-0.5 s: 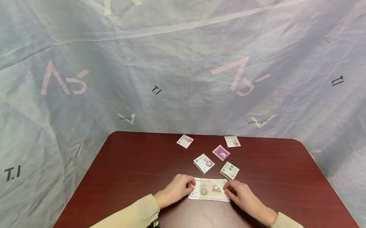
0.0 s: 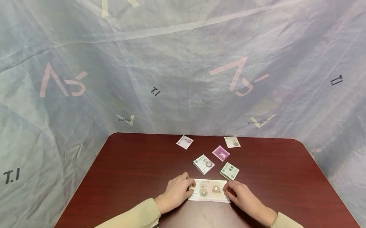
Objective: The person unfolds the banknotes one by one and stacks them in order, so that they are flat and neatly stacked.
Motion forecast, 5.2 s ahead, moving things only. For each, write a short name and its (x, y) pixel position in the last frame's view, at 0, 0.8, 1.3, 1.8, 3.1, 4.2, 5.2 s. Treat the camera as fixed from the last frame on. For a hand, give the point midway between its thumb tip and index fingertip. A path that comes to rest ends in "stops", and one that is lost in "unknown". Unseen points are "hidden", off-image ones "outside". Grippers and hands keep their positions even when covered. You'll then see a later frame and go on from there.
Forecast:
blue 10 banknote: (204, 164) (204, 164) (204, 164) (204, 164) (203, 160) (217, 168) (218, 164)
left hand: (194, 189) (194, 187) (192, 166) (194, 161) (198, 154) (200, 158) (200, 154)
right hand: (225, 192) (226, 192) (226, 193) (226, 192) (226, 191) (235, 167) (236, 165)

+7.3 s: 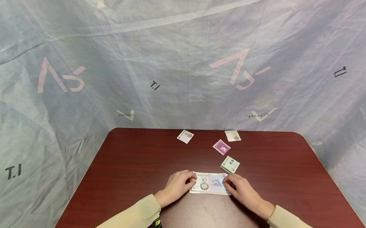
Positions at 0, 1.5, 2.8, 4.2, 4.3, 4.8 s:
left hand: (196, 181) (196, 184) (177, 139) (179, 138) (180, 137) (182, 139)

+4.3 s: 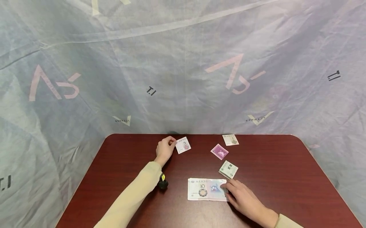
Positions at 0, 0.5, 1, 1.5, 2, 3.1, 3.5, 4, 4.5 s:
white and lilac 5 banknote: (183, 145) (187, 146) (194, 157) (199, 167) (209, 183) (210, 172) (212, 172) (210, 181) (208, 188)
left hand: (177, 142) (179, 143) (187, 152) (192, 160) (203, 172) (195, 164) (197, 170) (195, 180) (194, 187)
right hand: (224, 192) (224, 191) (224, 191) (224, 190) (218, 176) (228, 173) (229, 174) (226, 183) (223, 190)

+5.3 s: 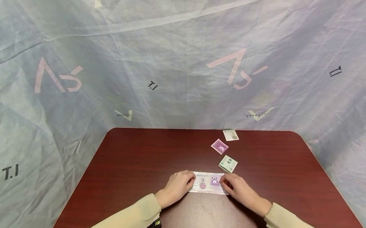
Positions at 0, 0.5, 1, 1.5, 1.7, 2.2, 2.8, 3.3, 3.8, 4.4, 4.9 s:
green 2 banknote: (228, 164) (228, 164) (228, 164) (228, 164) (228, 164) (228, 164) (228, 163) (225, 162) (213, 151) (211, 156) (209, 163)
left hand: (194, 181) (195, 183) (195, 183) (195, 183) (195, 181) (207, 167) (220, 166) (217, 159) (208, 148) (206, 151) (204, 157)

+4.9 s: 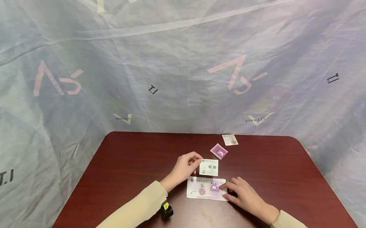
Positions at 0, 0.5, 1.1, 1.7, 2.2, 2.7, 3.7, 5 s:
green 2 banknote: (209, 167) (209, 173) (212, 188) (214, 180) (214, 179) (211, 184) (208, 187) (208, 187)
left hand: (203, 161) (203, 166) (208, 179) (198, 174) (197, 170) (197, 182) (193, 186) (198, 179)
right hand: (223, 193) (224, 188) (227, 186) (232, 179) (230, 184) (226, 188) (222, 191) (223, 189)

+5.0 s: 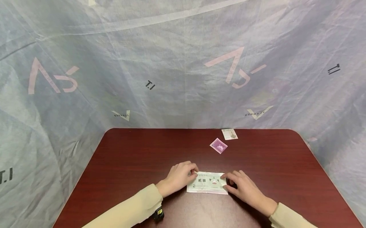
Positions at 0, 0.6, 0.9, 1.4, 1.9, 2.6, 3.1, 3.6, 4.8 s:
pale olive 1 banknote: (229, 134) (229, 134) (229, 134) (229, 134) (229, 134) (228, 134) (226, 134) (225, 133) (211, 156)
left hand: (197, 174) (214, 146) (217, 136) (214, 137) (220, 132) (223, 133) (219, 133) (219, 131) (206, 150)

